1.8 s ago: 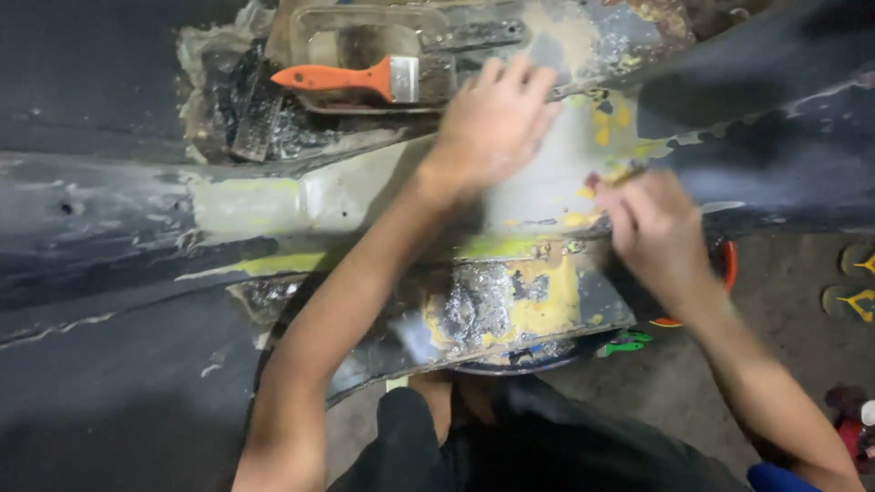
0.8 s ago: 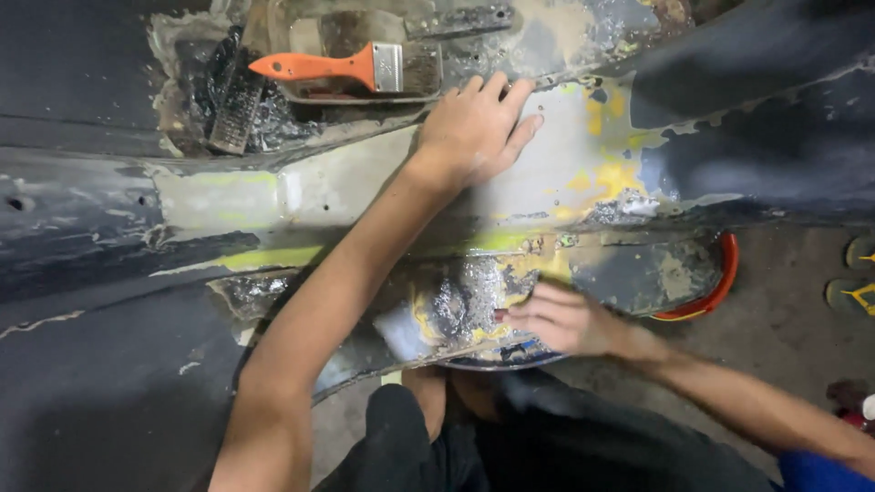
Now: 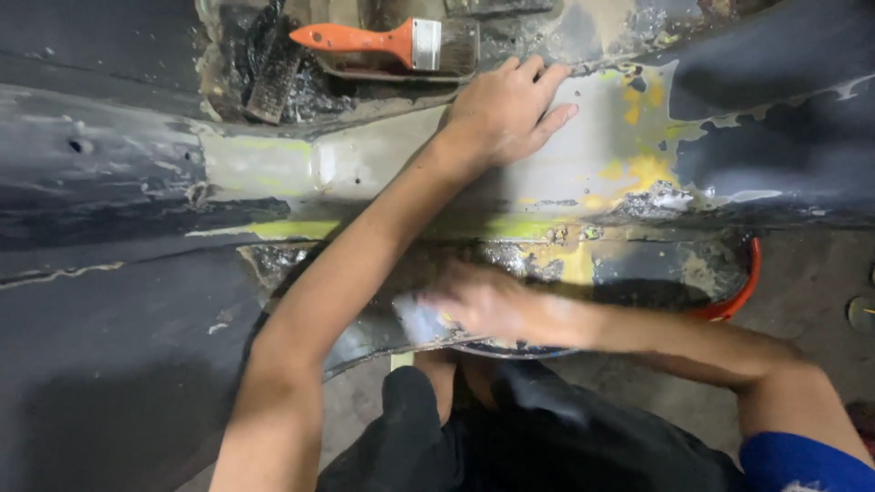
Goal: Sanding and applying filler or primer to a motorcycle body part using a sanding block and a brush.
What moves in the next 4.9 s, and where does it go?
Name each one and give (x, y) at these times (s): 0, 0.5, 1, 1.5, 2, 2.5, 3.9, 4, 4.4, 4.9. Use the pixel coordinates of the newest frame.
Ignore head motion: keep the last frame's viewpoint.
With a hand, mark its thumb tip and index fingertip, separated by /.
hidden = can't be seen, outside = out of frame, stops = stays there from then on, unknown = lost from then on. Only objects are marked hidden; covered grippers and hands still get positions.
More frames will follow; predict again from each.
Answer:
small dark red sanding pad: (424, 299) (449, 275) (444, 275) (441, 273) (439, 281) (441, 279) (440, 282) (445, 289) (439, 300) hidden
right hand: (441, 297)/(419, 291) (468, 288)/(450, 276) (455, 285)/(444, 275) (453, 279)/(442, 266) (444, 279)/(448, 279) (450, 282)/(442, 281) (447, 288)/(447, 287) (457, 295)/(451, 292) (452, 313)/(449, 315) (445, 279)/(438, 275)

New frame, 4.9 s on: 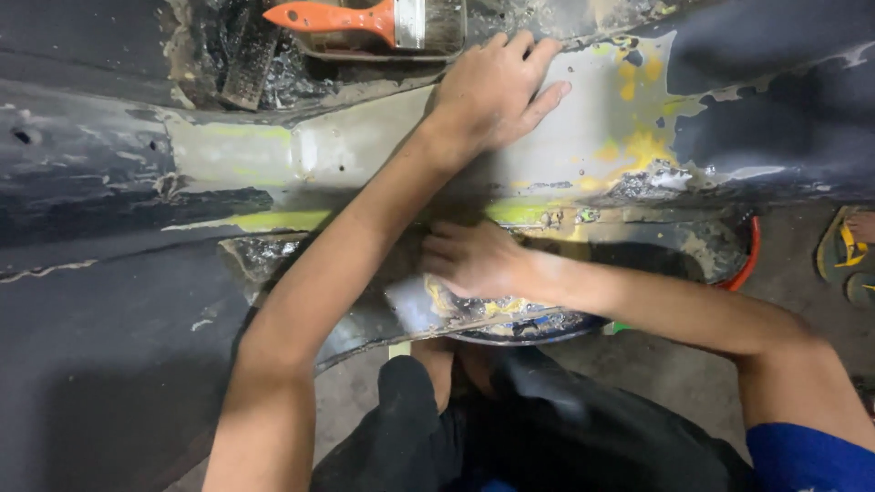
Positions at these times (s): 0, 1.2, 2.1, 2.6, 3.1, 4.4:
small dark red sanding pad: hidden hidden (406, 317) (406, 250) hidden hidden
right hand: (436, 266)/(429, 261) (435, 286)/(410, 281) (418, 300)/(407, 296) (426, 262)/(409, 253) (444, 263)/(437, 267) (440, 266)/(430, 259)

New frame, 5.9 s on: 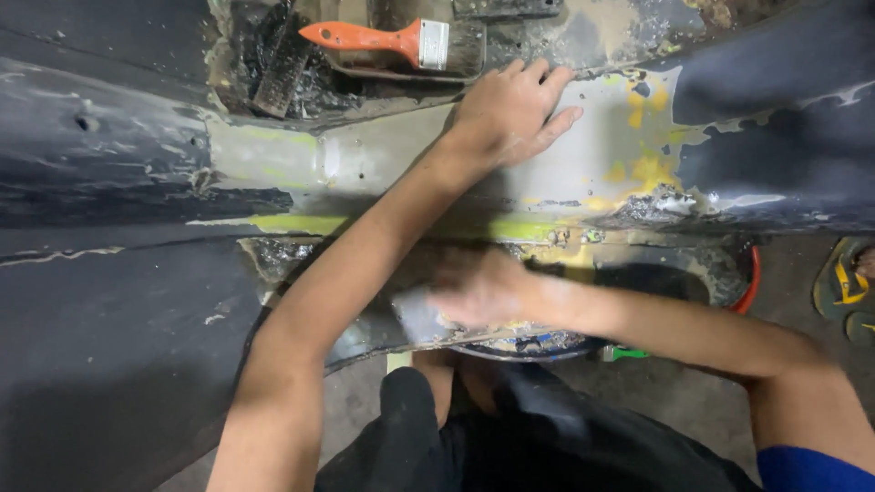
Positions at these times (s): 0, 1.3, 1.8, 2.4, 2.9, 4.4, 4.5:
small dark red sanding pad: hidden hidden hidden (433, 305) (453, 258) hidden (426, 301)
left hand: (573, 108)/(563, 70) (575, 109)/(565, 75) (570, 109)/(566, 72) (598, 182)/(632, 123) (522, 149)/(522, 155) (499, 175)/(477, 181) (499, 175)/(475, 179)
right hand: (445, 289)/(444, 290) (434, 284)/(423, 263) (416, 325)/(422, 326) (437, 315)/(428, 309) (460, 263)/(459, 268) (438, 288)/(435, 282) (433, 307)/(428, 304)

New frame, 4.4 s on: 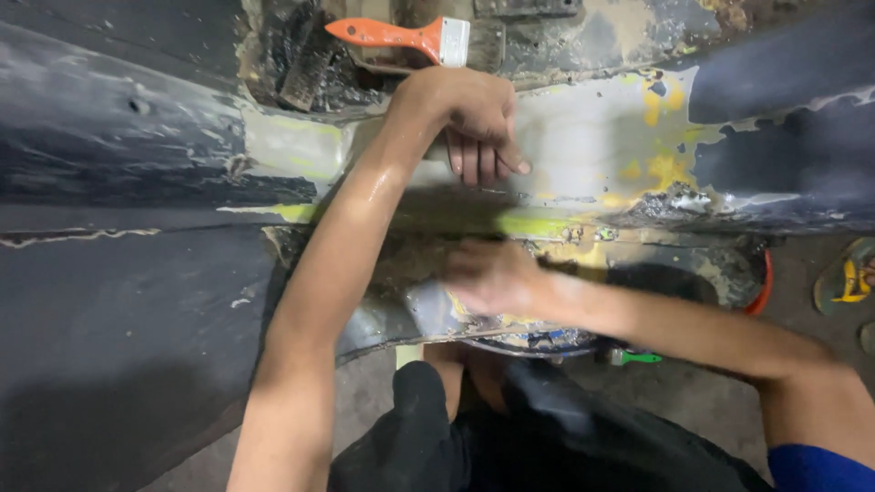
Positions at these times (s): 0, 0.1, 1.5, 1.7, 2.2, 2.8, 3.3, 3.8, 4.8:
right hand: (450, 282)/(448, 276) (446, 300)/(441, 297) (426, 260)/(415, 253) (427, 265)/(415, 248) (428, 272)/(409, 266) (443, 276)/(425, 268) (453, 293)/(438, 293) (428, 301)/(431, 273) (468, 311)/(446, 301)

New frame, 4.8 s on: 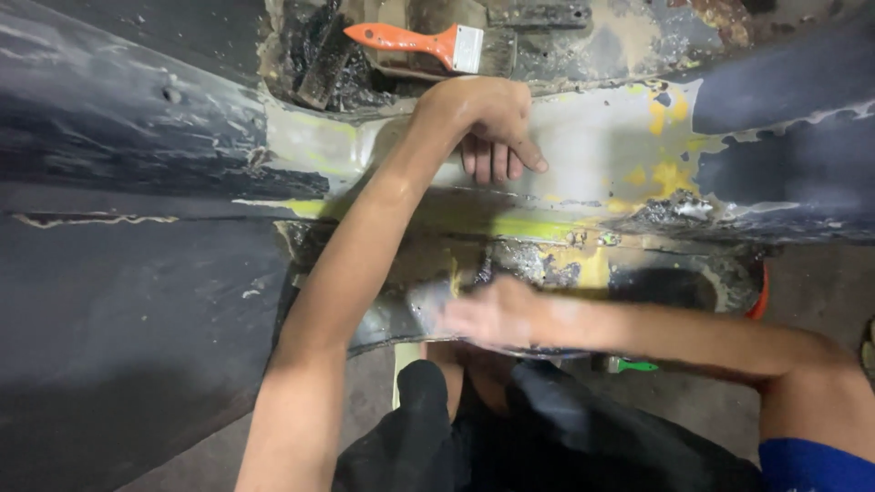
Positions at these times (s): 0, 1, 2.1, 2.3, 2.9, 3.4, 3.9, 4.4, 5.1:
small dark red sanding pad: hidden hidden hidden hidden hidden (448, 278) (478, 252) (452, 239) (436, 273)
right hand: (471, 310)/(449, 300) (484, 263)/(470, 261) (465, 302)/(445, 296) (469, 276)/(444, 281) (464, 274)/(439, 269) (463, 281)/(449, 276) (487, 262)/(477, 246) (467, 253)/(452, 236) (460, 294)/(439, 294)

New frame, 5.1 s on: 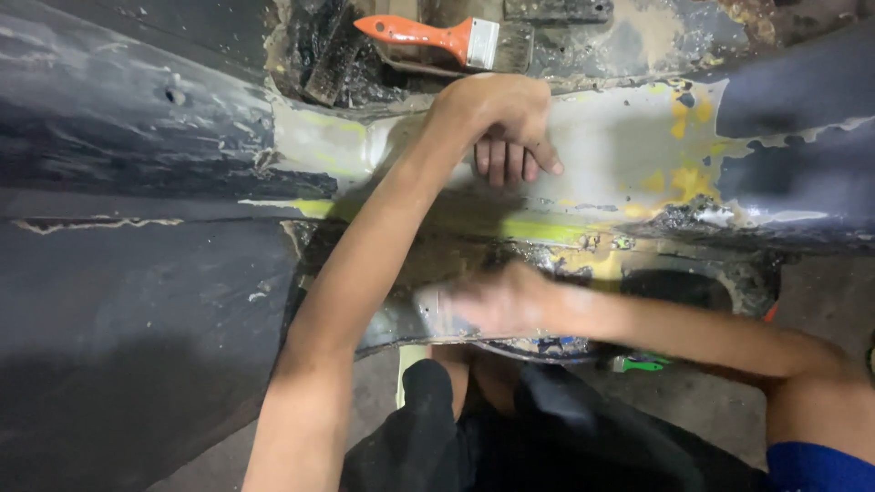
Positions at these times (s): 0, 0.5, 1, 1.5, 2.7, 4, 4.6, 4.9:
small dark red sanding pad: (445, 275) (432, 300) (451, 277) (472, 253) (471, 244) hidden hidden (468, 254)
right hand: (469, 296)/(448, 296) (448, 292)/(432, 286) (461, 276)/(447, 274) (485, 267)/(482, 262) (474, 248)/(481, 252) (448, 284)/(436, 289) (465, 273)/(464, 273) (469, 273)/(468, 277)

